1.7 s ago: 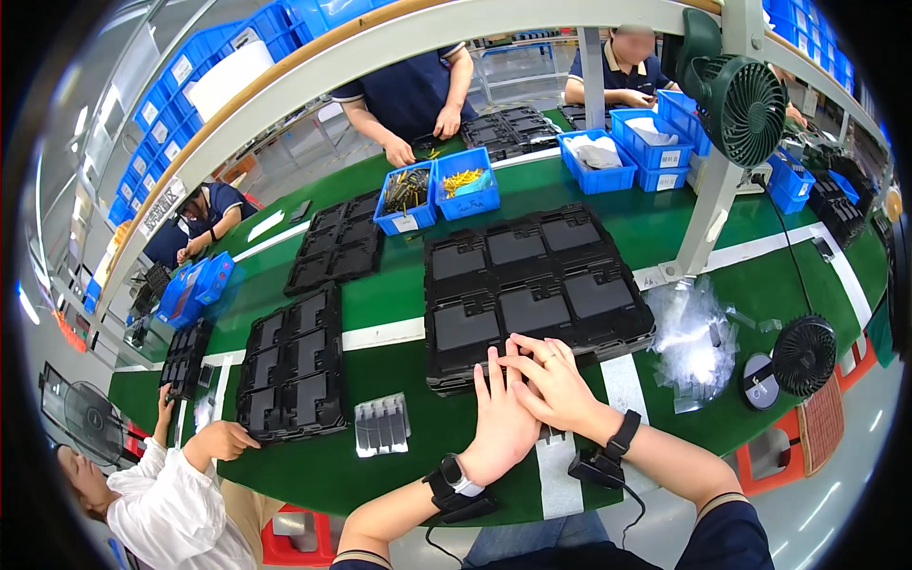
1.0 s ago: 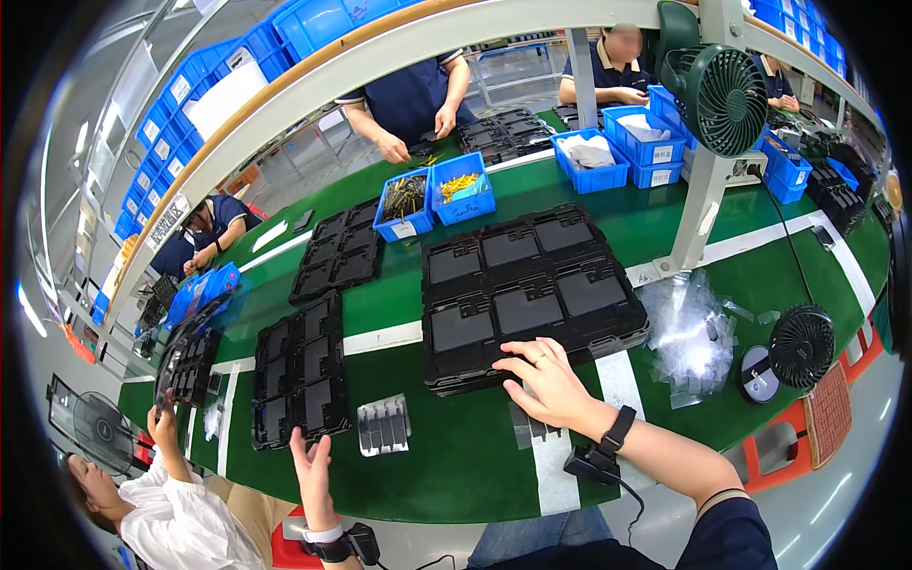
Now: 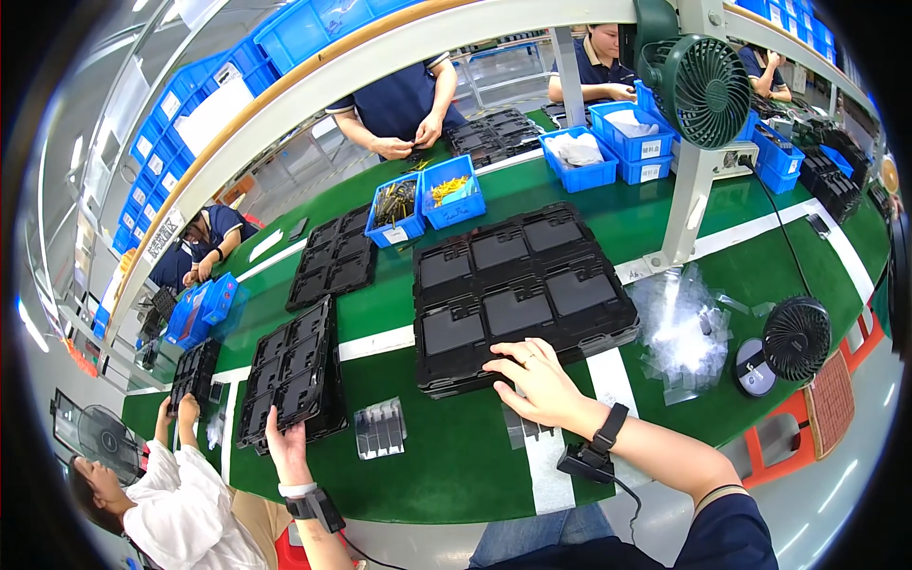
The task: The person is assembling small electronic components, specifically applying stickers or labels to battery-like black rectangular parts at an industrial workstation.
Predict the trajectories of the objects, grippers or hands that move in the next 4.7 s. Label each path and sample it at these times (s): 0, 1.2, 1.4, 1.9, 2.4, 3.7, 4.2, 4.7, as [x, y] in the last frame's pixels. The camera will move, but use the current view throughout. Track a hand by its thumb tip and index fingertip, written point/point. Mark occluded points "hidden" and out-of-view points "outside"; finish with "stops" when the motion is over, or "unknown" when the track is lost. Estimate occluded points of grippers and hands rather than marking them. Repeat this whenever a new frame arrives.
black six-slot plastic tray: [288, 370] [501, 306] [479, 306] [464, 290] [470, 288] [516, 280] [507, 285] [507, 285]
flat black notched battery: hidden [419, 286] [399, 299] [412, 329] [448, 335] [581, 286] stops
flat black notched battery: hidden [477, 269] [454, 274] [423, 281] [418, 293] [515, 306] stops
left hand: [271, 409]/[275, 404] [396, 347]/[397, 333] [383, 353]/[384, 348] [400, 379]/[391, 362] [438, 411]/[442, 373] [496, 399]/[502, 389] [522, 423]/[522, 404] [522, 421]/[524, 403]
right hand: [500, 386]/[492, 367] [496, 435]/[509, 432] [496, 431]/[508, 429] [495, 433]/[515, 430] [495, 436]/[505, 434] [642, 328]/[617, 315] [630, 331]/[607, 318] [620, 342]/[608, 318]

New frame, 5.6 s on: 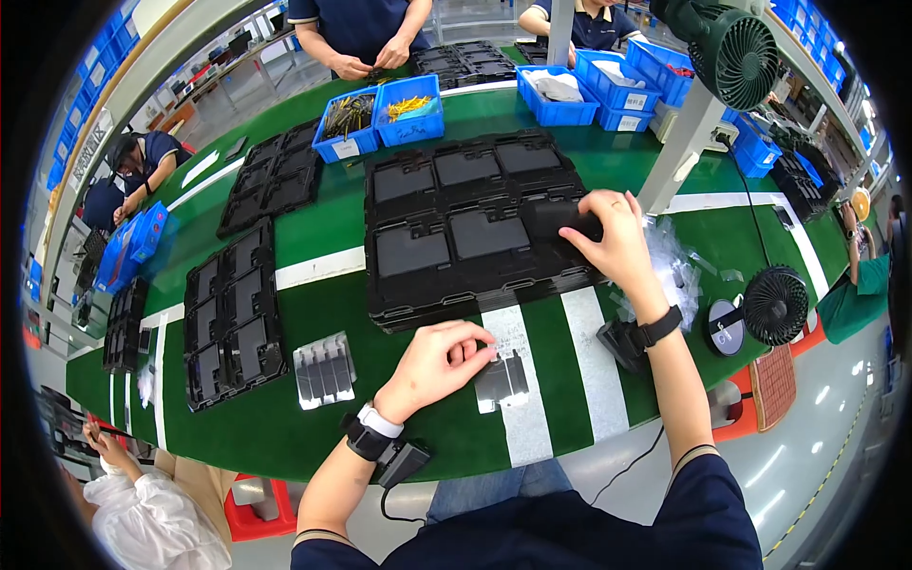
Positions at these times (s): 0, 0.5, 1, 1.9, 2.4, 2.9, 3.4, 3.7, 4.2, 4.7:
flat black notched battery: [559, 219] [496, 321] [491, 322] [521, 351] [551, 381] [568, 402] [558, 400] [559, 402] [558, 394] [487, 327]
clear sheet of black stickers: [500, 382] [500, 382] [500, 382] [500, 382] [499, 375] [508, 394] [503, 391] [503, 393] [501, 374] [466, 288]
left hand: [488, 357]/[491, 343] [473, 331]/[473, 312] [471, 325]/[468, 313] [497, 358]/[509, 355] [499, 372]/[506, 354] [507, 410]/[508, 387] [511, 414]/[511, 386] [513, 415]/[513, 386] [523, 403]/[508, 341] [481, 345]/[471, 325]
right hand: [569, 230]/[583, 207] [503, 330]/[503, 312] [502, 324]/[504, 311] [530, 340]/[509, 313] [558, 416]/[535, 359] [575, 452]/[552, 404] [566, 454]/[543, 406] [567, 454]/[545, 406] [562, 446]/[548, 389] [507, 348]/[510, 295]

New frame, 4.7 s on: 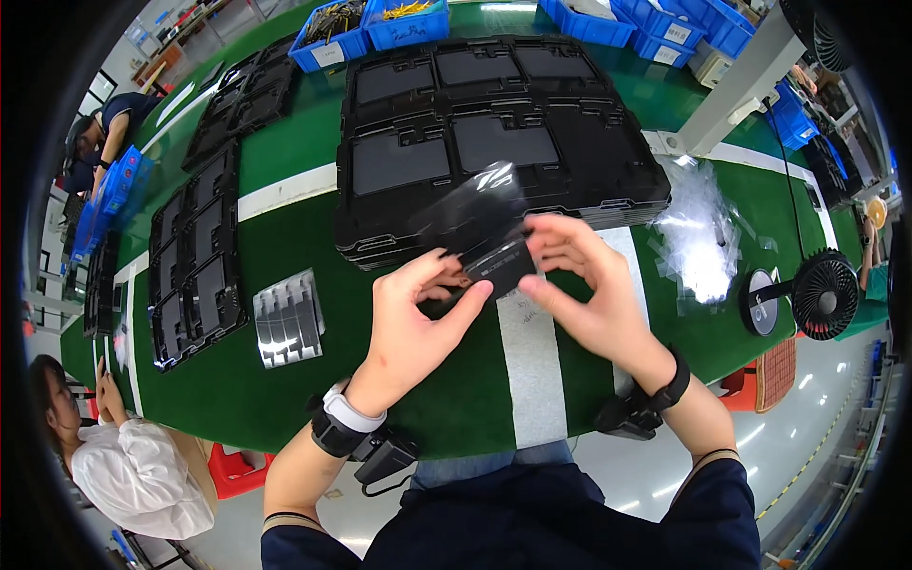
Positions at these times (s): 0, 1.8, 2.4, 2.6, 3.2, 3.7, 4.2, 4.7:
flat black notched battery: [499, 271] [533, 353] [507, 309] [507, 308] [506, 300] [514, 297] [502, 325] [500, 296]
clear sheet of black stickers: [473, 214] [525, 228] [515, 216] [514, 216] [531, 229] [532, 248] [502, 263] [538, 215]
left hand: [485, 290]/[474, 263] [478, 279]/[488, 274] [481, 284]/[486, 272] [481, 285]/[487, 273] [491, 298]/[487, 280] [489, 311]/[491, 290] [482, 317]/[462, 316] [485, 294]/[482, 280]
right hand: [520, 297]/[529, 228] [542, 326]/[515, 301] [528, 297]/[512, 282] [529, 298]/[511, 281] [525, 297]/[516, 282] [523, 304]/[514, 286] [511, 330]/[500, 312] [563, 250]/[559, 254]

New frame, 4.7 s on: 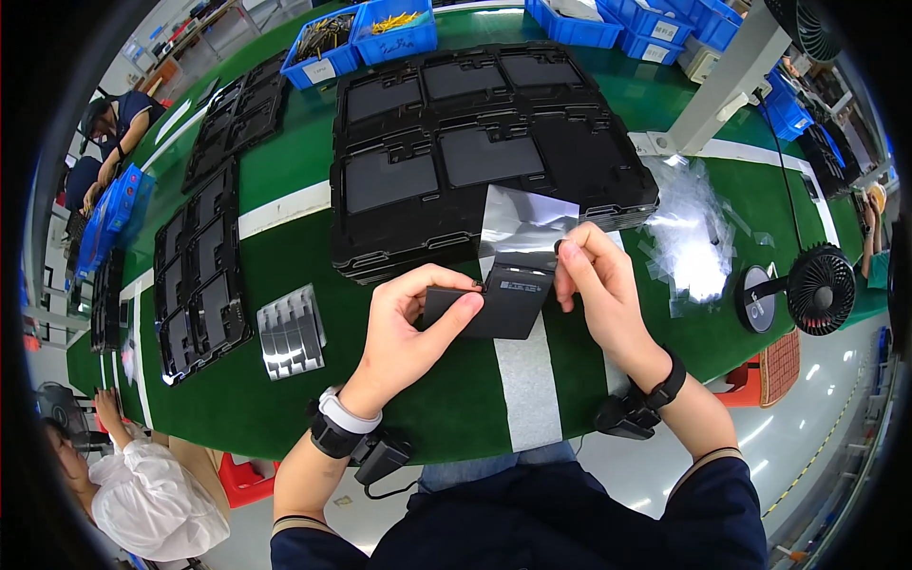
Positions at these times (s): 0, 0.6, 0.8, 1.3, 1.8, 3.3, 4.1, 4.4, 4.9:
flat black notched battery: [493, 305] [479, 299] [485, 303] [482, 310] [483, 310] [487, 270] [583, 146] stops
clear sheet of black stickers: [526, 225] [488, 373] [488, 373] [488, 373] [488, 373] [488, 373] [488, 373] [488, 373] [521, 342]
left hand: [478, 303]/[476, 289] [460, 283]/[454, 279] [472, 289]/[466, 285] [473, 293]/[467, 287] [477, 297]/[468, 293] [461, 277]/[467, 260] [477, 287]/[483, 282] [475, 286]/[479, 280] [500, 338]/[502, 324]
right hand: [553, 258]/[550, 262] [518, 306]/[513, 265] [529, 302]/[517, 263] [530, 312]/[512, 274] [520, 292]/[521, 297] [517, 311]/[518, 304] [601, 193]/[606, 174] [540, 308]/[547, 277] [538, 334]/[538, 316]

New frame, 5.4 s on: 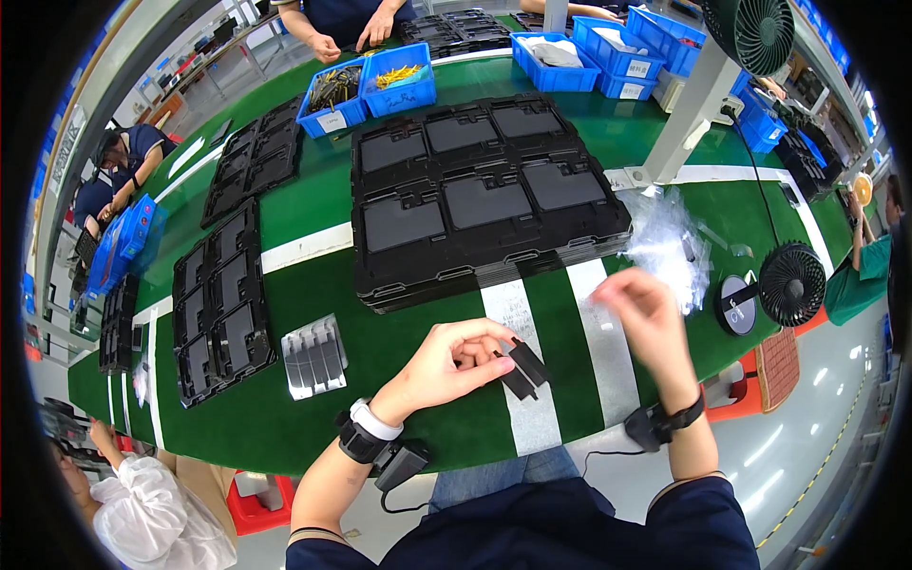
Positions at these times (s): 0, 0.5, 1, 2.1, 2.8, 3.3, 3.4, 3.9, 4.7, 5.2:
flat black notched battery: [486, 199] [486, 199] [495, 215] [495, 318] [504, 308] [511, 324] [520, 327] [540, 353] [576, 392] [570, 394]
left hand: [508, 367]/[511, 349] [497, 367]/[497, 350] [484, 323]/[480, 314] [474, 315]/[470, 306] [490, 322]/[488, 310] [493, 328]/[495, 337] [497, 329]/[503, 333] [515, 356]/[525, 350] [516, 391]/[515, 368] [518, 391]/[516, 368]
right hand: [603, 298]/[600, 298] [556, 232]/[562, 205] [498, 220]/[507, 198] [508, 310]/[510, 298] [512, 309]/[501, 269] [514, 320]/[497, 283] [529, 320]/[509, 284] [552, 339]/[528, 304] [579, 441]/[553, 389] [575, 442]/[551, 393]

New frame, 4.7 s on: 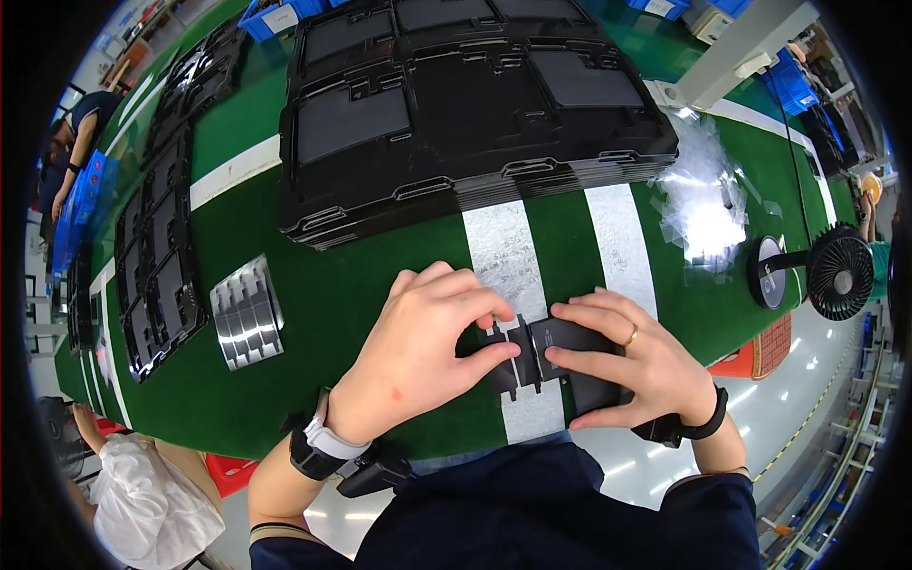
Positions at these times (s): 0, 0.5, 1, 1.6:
flat black notched battery: [584, 362] [577, 365] [578, 363] [490, 246]
clear sheet of black stickers: [513, 356] [505, 355] [506, 354] [487, 212]
left hand: [505, 352]/[504, 323] [507, 353]/[507, 324] [507, 352]/[507, 323] [480, 288]/[468, 255]
right hand: [580, 419]/[555, 355] [576, 421]/[551, 360] [577, 418]/[551, 357] [488, 320]/[515, 170]

